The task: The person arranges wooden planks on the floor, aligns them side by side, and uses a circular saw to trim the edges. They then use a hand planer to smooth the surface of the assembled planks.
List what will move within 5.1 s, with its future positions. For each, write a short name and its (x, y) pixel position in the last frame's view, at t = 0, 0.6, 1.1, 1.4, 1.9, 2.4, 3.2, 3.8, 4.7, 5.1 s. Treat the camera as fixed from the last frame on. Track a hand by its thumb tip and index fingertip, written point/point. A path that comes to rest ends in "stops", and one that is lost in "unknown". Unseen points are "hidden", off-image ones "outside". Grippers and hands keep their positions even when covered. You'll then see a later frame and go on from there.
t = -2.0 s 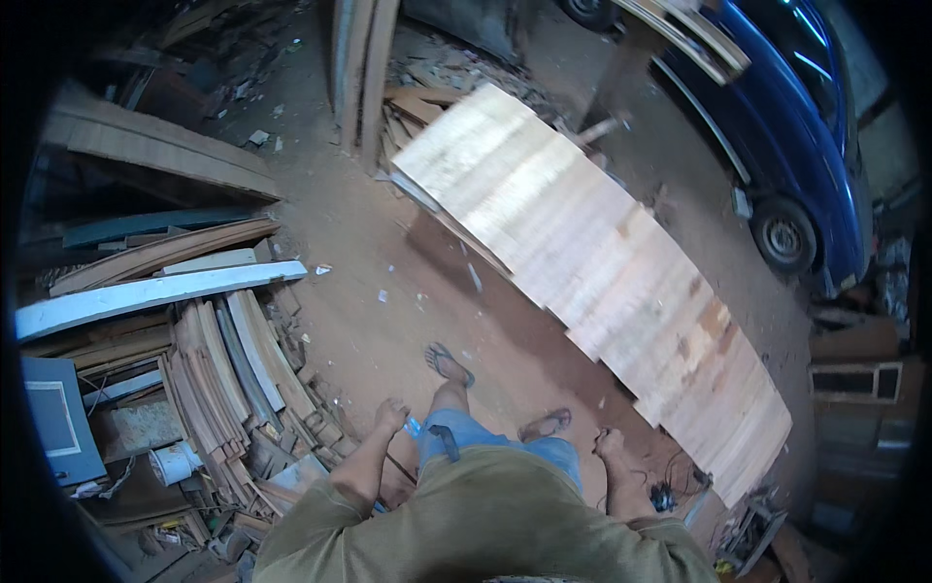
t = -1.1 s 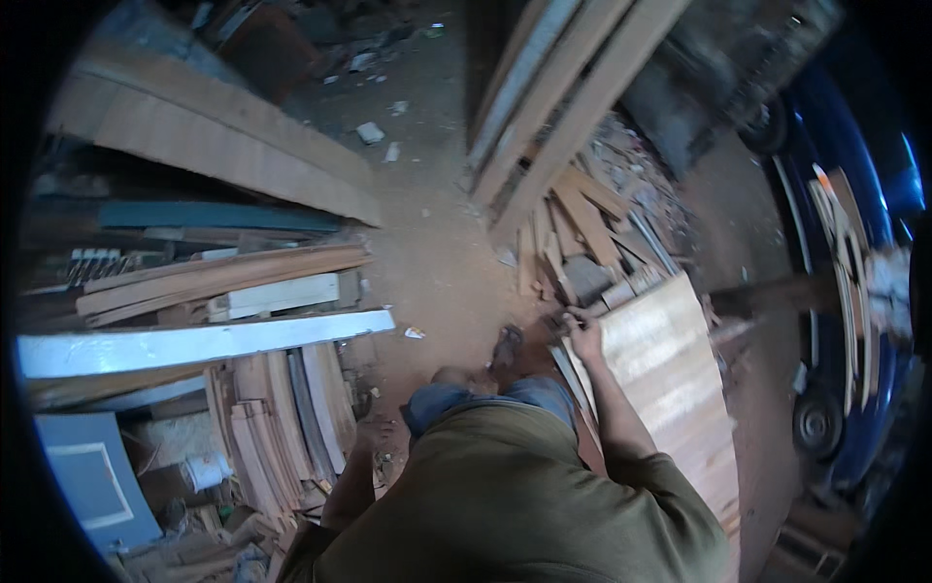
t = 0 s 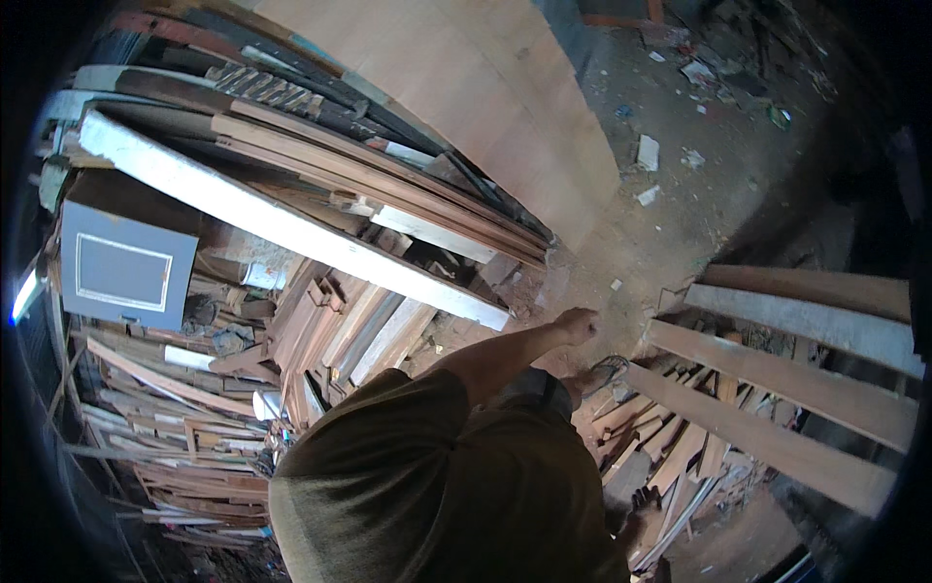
long plain tan plank: (757, 437) (757, 437) (757, 437) (757, 437) (757, 437) (757, 437) (780, 492) (643, 492) hidden hidden
left hand: (603, 330)/(600, 324) (559, 328)/(551, 331) (561, 335)/(558, 334) (573, 330)/(569, 331) (667, 333)/(659, 332) (825, 463)/(831, 437) (837, 426)/(836, 412) (687, 452)/(695, 435) (620, 489)/(634, 477) (623, 485)/(637, 475)
right hand: (655, 489)/(653, 484) (655, 480)/(652, 479) (645, 493)/(642, 493) (652, 492)/(647, 490) (593, 512)/(591, 509) (559, 502)/(555, 497) (471, 470)/(469, 465) (437, 462)/(427, 460) (306, 488)/(276, 461) (307, 414)/(285, 379)

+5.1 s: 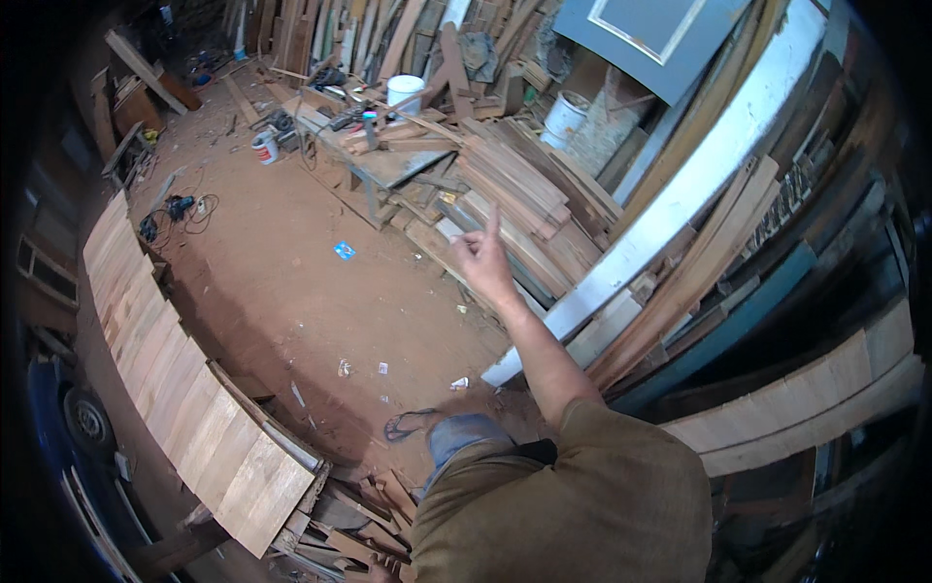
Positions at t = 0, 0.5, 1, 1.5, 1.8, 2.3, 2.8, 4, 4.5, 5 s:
long white painted beam: (684, 197) (684, 197) (684, 197) (685, 188) (689, 174) (710, 156) (684, 149) (611, 255) (654, 214) (654, 214)
left hand: (367, 543)/(369, 544) (357, 519)/(355, 522) (357, 506)/(361, 505) (378, 490)/(376, 488) (372, 470)/(371, 469) (458, 397)/(458, 406) (423, 478)/(427, 483) unknown
right hand: (458, 241)/(503, 206) (610, 255)/(649, 261) (621, 256)/(661, 255) (673, 242)/(694, 248) (678, 197)/(683, 208) (673, 227)/(675, 230) (657, 211)/(664, 214) (606, 218)/(612, 220) (546, 223)/(547, 219) (331, 423)/(322, 403)

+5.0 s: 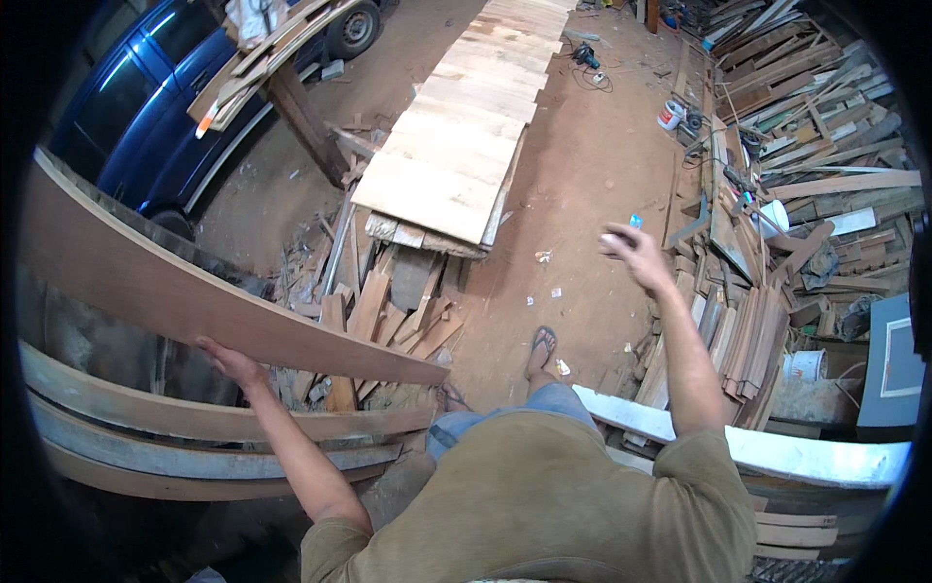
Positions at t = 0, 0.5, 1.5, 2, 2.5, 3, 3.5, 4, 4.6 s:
wide panel of joined pale boards: (478, 87) (478, 87) (478, 87) (478, 87) (488, 79) (497, 70) (499, 62) stops
long plain tan plank: (211, 310) (401, 127) (604, 83) (600, 75) (586, 73) (571, 70) (559, 76) (540, 124) hidden
left hand: (197, 339)/(206, 326) (409, 174)/(400, 174) (538, 112)/(539, 130) (518, 99)/(530, 115) (515, 105)/(520, 110) (518, 95)/(524, 98) (526, 84)/(530, 82) (534, 76)/(535, 79) (534, 80)/(539, 83)
right hand: (610, 240)/(609, 231) (570, 166)/(538, 145) (617, 81)/(601, 102) (610, 76)/(597, 95) (595, 71)/(586, 90) (583, 62)/(579, 80) (568, 48)/(562, 65) (549, 42)/(538, 51) (550, 47)/(539, 57)

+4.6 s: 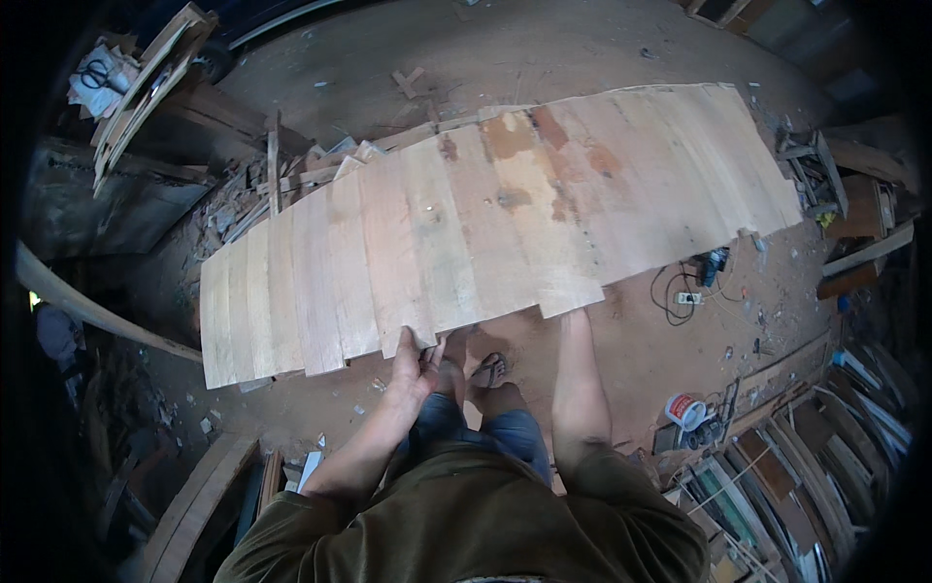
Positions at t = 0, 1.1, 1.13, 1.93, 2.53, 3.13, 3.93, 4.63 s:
wide panel of joined pale boards: (466, 226) (473, 242) (475, 243) (483, 242) (478, 245) (459, 229) (405, 258) (547, 202)
left hand: (405, 327)/(421, 328) (365, 347)/(379, 336) (363, 349)/(377, 334) (381, 365)/(388, 342) (370, 367)/(387, 343) (394, 387)/(410, 383) (221, 473)/(230, 470) (81, 312)/(72, 324)
right hand: (588, 262)/(562, 250) (434, 145)/(446, 122) (428, 149)/(442, 127) (410, 165)/(431, 140) (425, 169)/(437, 147) (424, 205)/(429, 181) (287, 344)/(289, 326) (224, 383)/(238, 380)

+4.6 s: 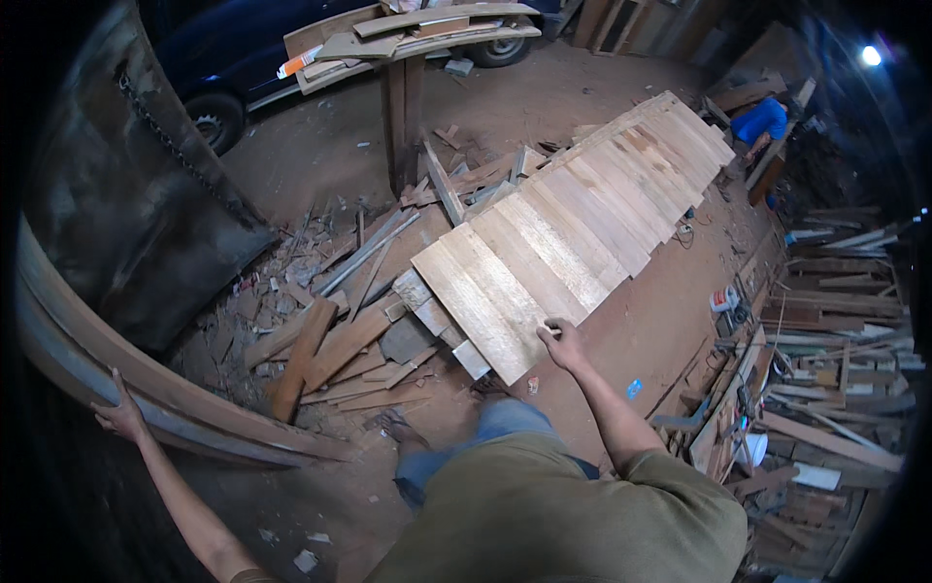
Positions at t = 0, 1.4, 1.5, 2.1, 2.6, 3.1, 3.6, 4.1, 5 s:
wide panel of joined pale boards: (609, 197) (609, 197) (609, 197) (609, 197) (609, 197) (609, 197) (619, 250) (620, 252) (620, 238)
long tan plank with whitish paint patches: (138, 372) (159, 325) (227, 282) (630, 224) (676, 199) (682, 161) (647, 130) (616, 126) (607, 145)
left hand: (125, 371)/(99, 400) (252, 426)/(217, 401) (306, 413)/(273, 374) (593, 343)/(563, 356) (668, 232)/(651, 241) (693, 144)/(688, 141) (633, 154)/(622, 151) (623, 143)/(609, 143) (631, 135)/(625, 138)
right hand: (542, 335)/(551, 326) (350, 416)/(349, 360) (350, 405)/(342, 346) (736, 254)/(698, 242) (725, 191)/(723, 183) (707, 148)/(700, 144) (677, 113)/(669, 107) (647, 109)/(643, 103) (621, 135)/(619, 136)

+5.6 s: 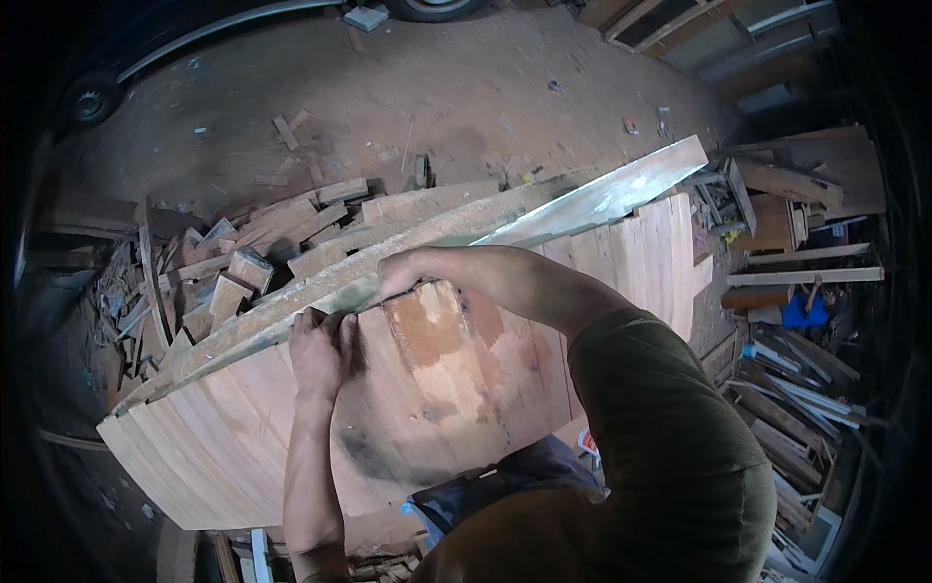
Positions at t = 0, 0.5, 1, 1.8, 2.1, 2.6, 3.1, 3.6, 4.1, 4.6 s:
wide panel of joined pale boards: (396, 401) (391, 403) (397, 395) (392, 401) (390, 401) (403, 391) (404, 402) (443, 372) (452, 366) (457, 364)
long tan plank with whitish paint patches: (400, 274) (389, 276) (390, 282) (380, 284) (379, 285) (708, 192) stops
left hand: (349, 321)/(338, 318) (349, 319)/(339, 315) (352, 320)/(343, 314) (350, 319)/(339, 313) (348, 319)/(338, 315) (350, 318)/(341, 309) (297, 344)/(284, 326) (320, 311)/(304, 306) (398, 278)/(370, 285) (413, 276)/(384, 273)
right hand: (362, 316)/(389, 289) (379, 307)/(390, 292) (379, 299)/(408, 285) (365, 316)/(377, 295) (366, 318)/(371, 298) (479, 208)/(478, 205) (606, 392)/(594, 402) (631, 354)/(617, 364) (628, 347)/(614, 345) (640, 348)/(624, 344)

